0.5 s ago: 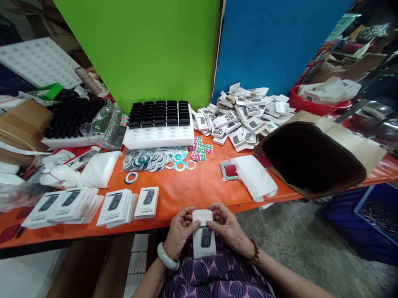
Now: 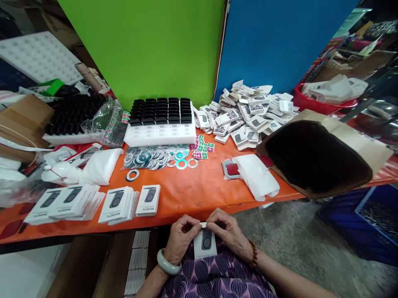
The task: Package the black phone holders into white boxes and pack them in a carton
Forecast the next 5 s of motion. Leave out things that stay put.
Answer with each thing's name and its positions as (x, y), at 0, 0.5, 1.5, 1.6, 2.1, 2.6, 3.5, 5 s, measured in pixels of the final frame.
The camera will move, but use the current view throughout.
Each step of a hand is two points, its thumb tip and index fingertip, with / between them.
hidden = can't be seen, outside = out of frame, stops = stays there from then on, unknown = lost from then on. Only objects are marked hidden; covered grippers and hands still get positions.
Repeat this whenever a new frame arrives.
white phone holder box: (205, 241) (206, 244) (176, 208) (174, 205) (150, 198) stops
white phone holder box: (240, 137) (240, 137) (240, 137) (240, 137) (241, 136) (204, 220) (199, 222) (205, 233)
red phone holder in clear tray: (231, 169) (231, 169) (231, 169) (231, 169) (231, 169) (225, 173) (209, 183) hidden
right hand: (207, 227)/(210, 230) (204, 222)/(210, 227) (211, 194)/(209, 189) (226, 162)/(225, 158) (248, 139)/(246, 136) (221, 186)/(210, 172) (208, 180)/(206, 171) (208, 229)/(205, 224)

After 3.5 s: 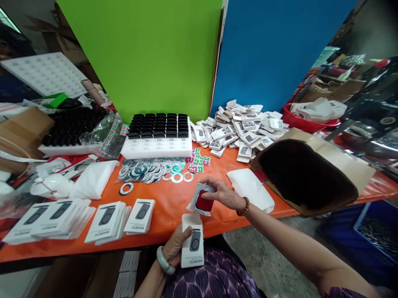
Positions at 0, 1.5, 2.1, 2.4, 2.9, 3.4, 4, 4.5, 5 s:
white phone holder box: (193, 243) (199, 255) (196, 259) (195, 261) (193, 265) (190, 257) (192, 260) (194, 266) (193, 289)
left hand: (193, 227)/(197, 226) (198, 255)/(194, 231) (192, 249)/(192, 245) (191, 245)/(187, 249) (190, 252)/(188, 249) (180, 230)/(180, 239) (188, 239)/(187, 240) (191, 244)/(189, 244) (191, 264)/(190, 266)
right hand: (202, 196)/(200, 187) (202, 250)/(199, 245) (197, 242)/(196, 250) (195, 243)/(200, 243) (196, 249)/(195, 247) (195, 248)/(196, 239) (198, 241)/(201, 239) (197, 242)/(199, 247) (195, 264)/(200, 265)

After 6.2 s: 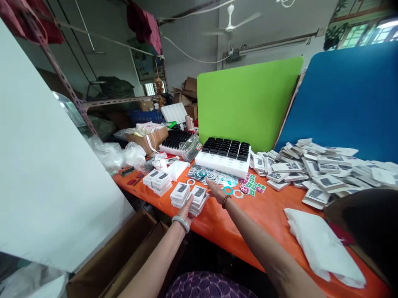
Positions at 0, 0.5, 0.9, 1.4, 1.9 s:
stack of white boxes: (198, 201) (204, 204) (209, 206) (211, 207) (216, 210)
left hand: (196, 195)/(194, 199) (213, 211)/(196, 198) (217, 216)/(201, 195) (220, 217)/(201, 193) (222, 218)/(203, 195)
right hand: (205, 179)/(203, 185) (215, 190)/(209, 192) (222, 185)/(209, 186) (225, 189)/(215, 187) (221, 193)/(215, 189)

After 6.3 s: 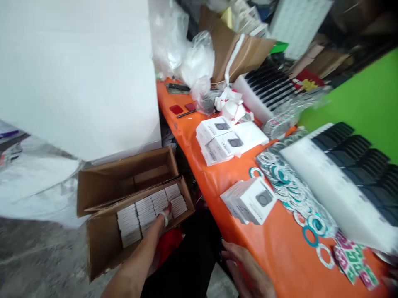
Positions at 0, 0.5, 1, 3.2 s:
stack of white boxes: (250, 201) (247, 195) (259, 211) (167, 202)
right hand: (232, 264)/(228, 248) (287, 174)/(264, 177) (301, 205)/(277, 199) (168, 198)/(162, 192)

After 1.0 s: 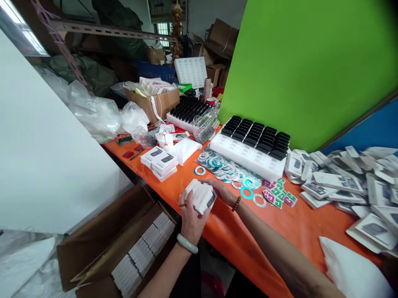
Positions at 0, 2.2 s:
stack of white boxes: (200, 197) (153, 234)
right hand: (210, 180)/(203, 183) (152, 229)/(145, 226)

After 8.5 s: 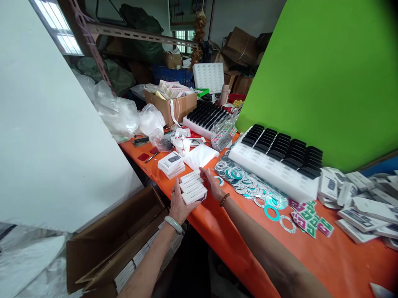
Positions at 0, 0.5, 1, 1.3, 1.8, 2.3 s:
stack of white boxes: (193, 187) (194, 190) (192, 190) (162, 226) (149, 263) (164, 263)
left hand: (199, 202)/(182, 179) (202, 203)/(179, 177) (200, 206)/(182, 176) (166, 247)/(146, 210) (143, 250)/(149, 256) (157, 254)/(162, 255)

